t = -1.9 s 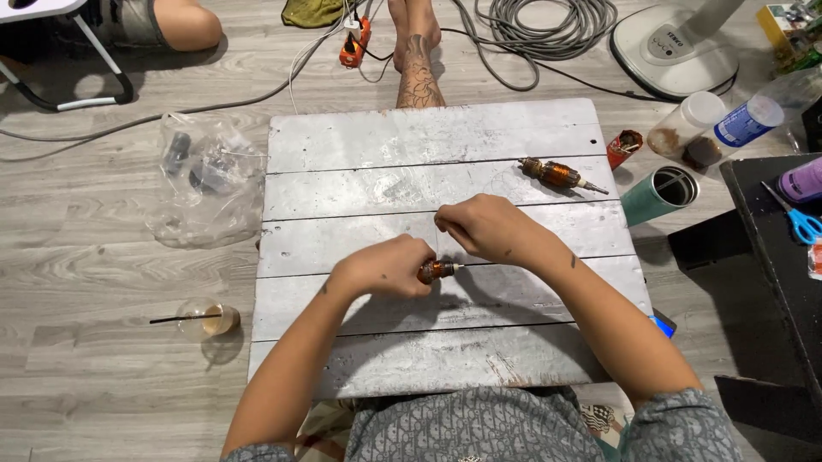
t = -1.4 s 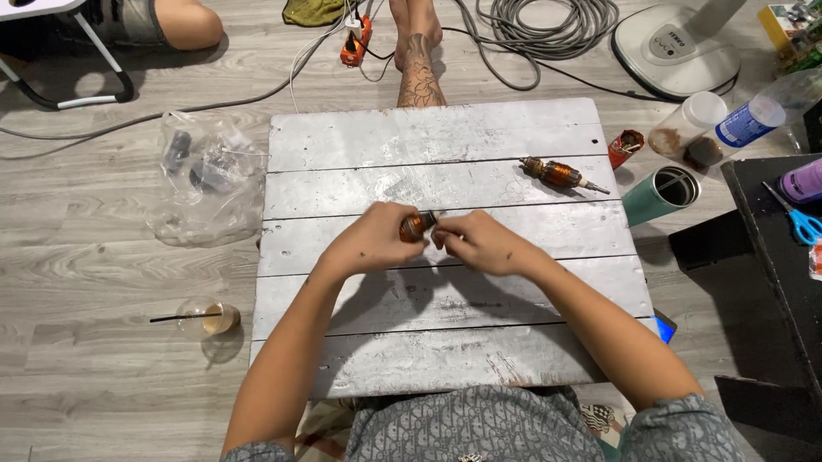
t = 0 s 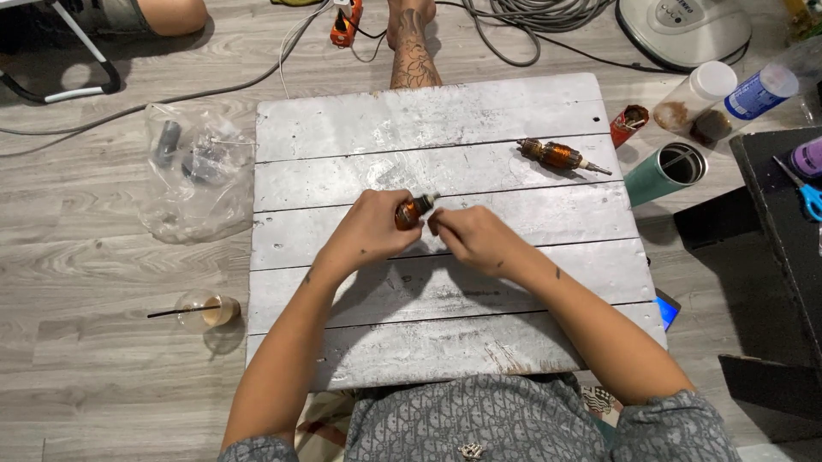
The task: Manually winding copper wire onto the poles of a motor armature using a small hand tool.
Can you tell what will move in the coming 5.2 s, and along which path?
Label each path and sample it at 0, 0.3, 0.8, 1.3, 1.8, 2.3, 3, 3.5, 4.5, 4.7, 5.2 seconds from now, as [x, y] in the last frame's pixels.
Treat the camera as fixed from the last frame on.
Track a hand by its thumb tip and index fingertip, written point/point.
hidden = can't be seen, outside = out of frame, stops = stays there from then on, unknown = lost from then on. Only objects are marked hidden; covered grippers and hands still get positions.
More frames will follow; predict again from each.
copper-wound motor armature: [410, 212] [432, 243] [419, 237] [410, 212] [424, 220] [430, 239] [437, 247] [421, 230] [413, 233] [406, 212] [415, 227]
left hand: [417, 228]/[409, 220] [416, 264]/[412, 257] [420, 257]/[416, 249] [412, 232]/[402, 228] [421, 244]/[409, 235] [419, 256]/[409, 251] [424, 265]/[415, 261] [430, 244]/[421, 235] [410, 253]/[403, 244] [403, 236]/[397, 223] [411, 254]/[404, 249]
right hand: [439, 225]/[439, 237] [441, 213]/[445, 220] [446, 227]/[438, 220] [435, 237]/[435, 241] [433, 235]/[439, 243] [434, 212]/[440, 219] [435, 211]/[437, 220] [448, 208]/[444, 217] [425, 230]/[426, 228] [431, 233]/[425, 232] [433, 234]/[427, 237]

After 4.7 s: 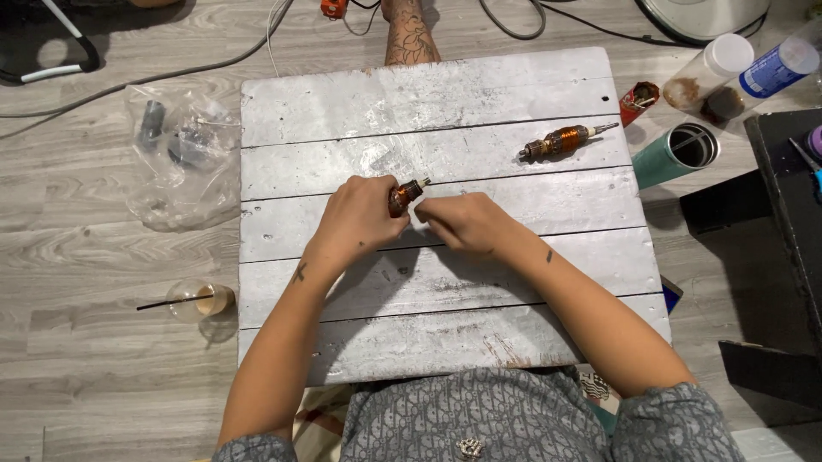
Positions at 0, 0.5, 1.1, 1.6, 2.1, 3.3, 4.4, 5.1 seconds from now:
copper-wound motor armature: [403, 196] [412, 213] [427, 246] [411, 216] [412, 189] [432, 235] [413, 226] [411, 218]
left hand: [400, 223]/[394, 208] [409, 241]/[401, 235] [416, 268]/[408, 260] [416, 235]/[408, 226] [413, 213]/[401, 199] [414, 256]/[408, 247] [414, 246]/[408, 241] [414, 239]/[405, 227]
right hand: [430, 219]/[424, 217] [432, 220]/[425, 224] [441, 204]/[435, 208] [439, 211]/[440, 208] [437, 217]/[435, 215] [445, 202]/[434, 208] [440, 215]/[434, 208] [440, 208]/[434, 203]

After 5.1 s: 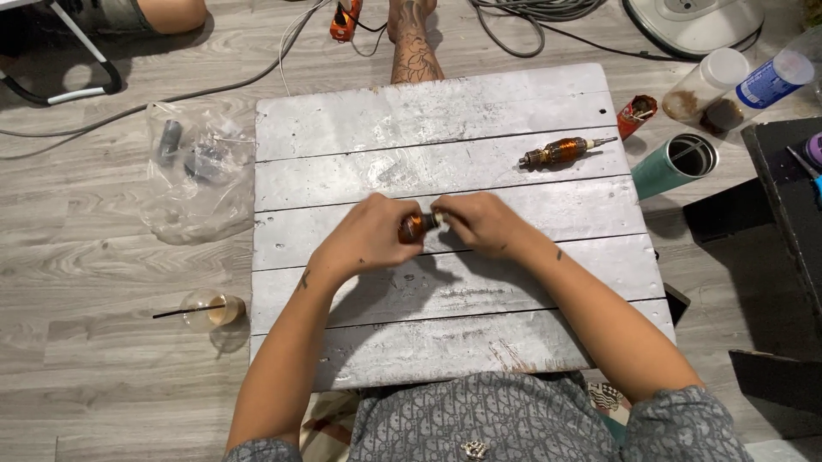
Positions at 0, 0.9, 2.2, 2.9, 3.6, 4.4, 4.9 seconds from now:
copper-wound motor armature: [415, 226] [432, 236] [425, 228] [408, 207] [415, 208] [419, 210] [438, 235]
left hand: [418, 245]/[410, 235] [416, 251]/[412, 242] [425, 247]/[422, 229] [419, 224]/[405, 221] [423, 225]/[408, 227] [420, 234]/[408, 223] [424, 253]/[418, 241]
right hand: [444, 216]/[437, 211] [445, 199]/[441, 208] [448, 227]/[438, 220] [441, 225]/[433, 224] [441, 231]/[437, 230] [438, 234]/[438, 234] [454, 218]/[443, 220]

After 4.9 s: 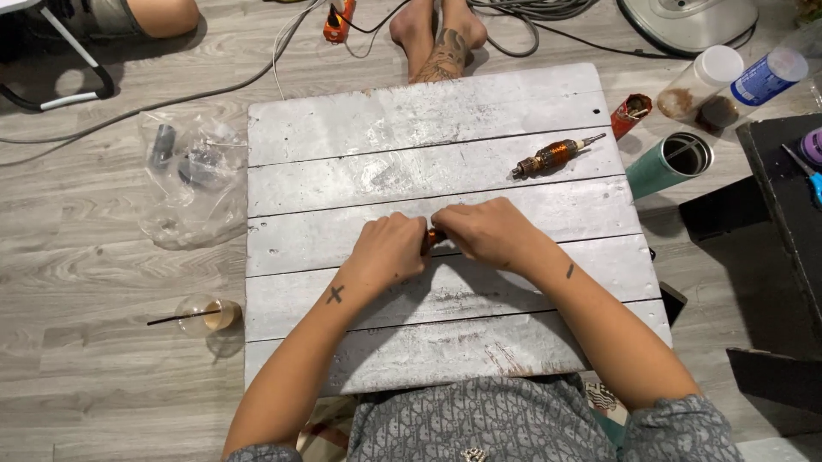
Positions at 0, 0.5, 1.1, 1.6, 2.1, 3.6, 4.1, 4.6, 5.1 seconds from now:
copper-wound motor armature: [433, 237] [419, 222] [417, 213] [423, 241] [418, 244] [423, 257] [411, 232] [410, 210] [424, 228]
left hand: [419, 256]/[413, 244] [426, 237]/[419, 227] [414, 235]/[404, 220] [406, 258]/[402, 248] [416, 261]/[410, 252] [420, 273]/[414, 269] [421, 248]/[416, 237] [417, 226]/[405, 224] [415, 246]/[408, 239]
right hand: [448, 221]/[438, 222] [451, 222]/[447, 215] [436, 236]/[438, 238] [436, 222]/[434, 223] [438, 225]/[432, 221] [449, 207]/[447, 212] [438, 213]/[436, 218] [435, 239]/[437, 236] [437, 232]/[439, 235]

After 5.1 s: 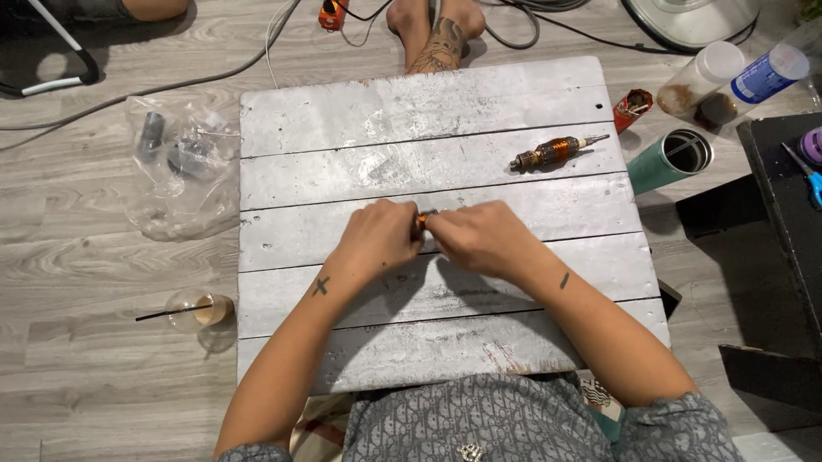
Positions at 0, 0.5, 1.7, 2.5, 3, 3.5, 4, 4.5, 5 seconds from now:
copper-wound motor armature: [421, 222] [427, 244] [410, 203] [411, 198] [432, 217] [434, 227] [418, 198] [437, 242] [414, 203]
left hand: [413, 240]/[405, 233] [426, 259]/[419, 255] [417, 218]/[407, 216] [411, 215]/[400, 205] [412, 221]/[413, 215] [431, 216]/[425, 219] [409, 211]/[403, 205] [431, 259]/[431, 247] [417, 220]/[405, 219]
right hand: [436, 227]/[437, 229] [443, 197]/[441, 203] [439, 227]/[439, 235] [440, 212]/[439, 216] [454, 211]/[448, 218] [449, 204]/[447, 212] [443, 214]/[446, 214] [462, 199]/[460, 204] [451, 221]/[448, 219]

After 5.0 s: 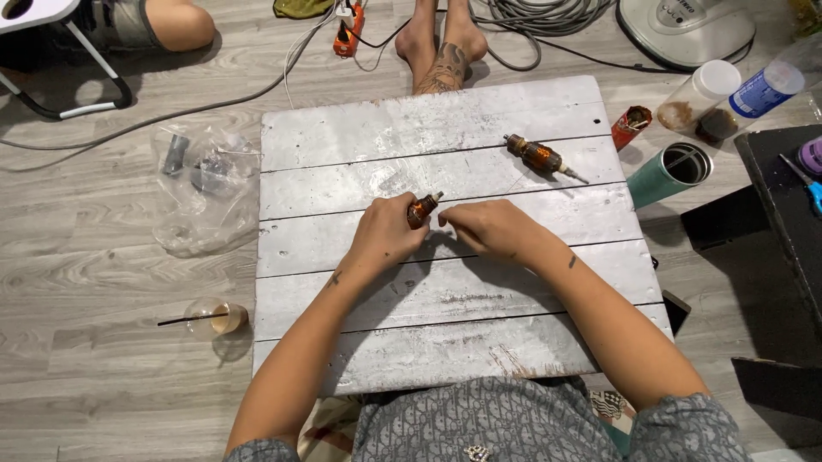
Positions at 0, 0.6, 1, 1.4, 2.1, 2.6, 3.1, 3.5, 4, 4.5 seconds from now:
copper-wound motor armature: [421, 209] [442, 221] [435, 212] [431, 212] [430, 211] [437, 223] [422, 225] [414, 215] stops
left hand: [424, 225]/[413, 224] [421, 231]/[421, 227] [416, 224]/[414, 219] [438, 220]/[418, 217] [439, 219]/[416, 219] [445, 232]/[425, 226] [445, 235]/[428, 245] [432, 223]/[422, 243] [439, 233]/[424, 251] [439, 233]/[422, 251]
right hand: [456, 226]/[454, 224] [459, 206]/[460, 205] [454, 211]/[455, 212] [468, 190]/[461, 189] [501, 180]/[479, 160] [470, 215]/[441, 175] [453, 216]/[449, 218] [449, 222]/[440, 218] [450, 228]/[445, 229] [481, 180]/[477, 183]

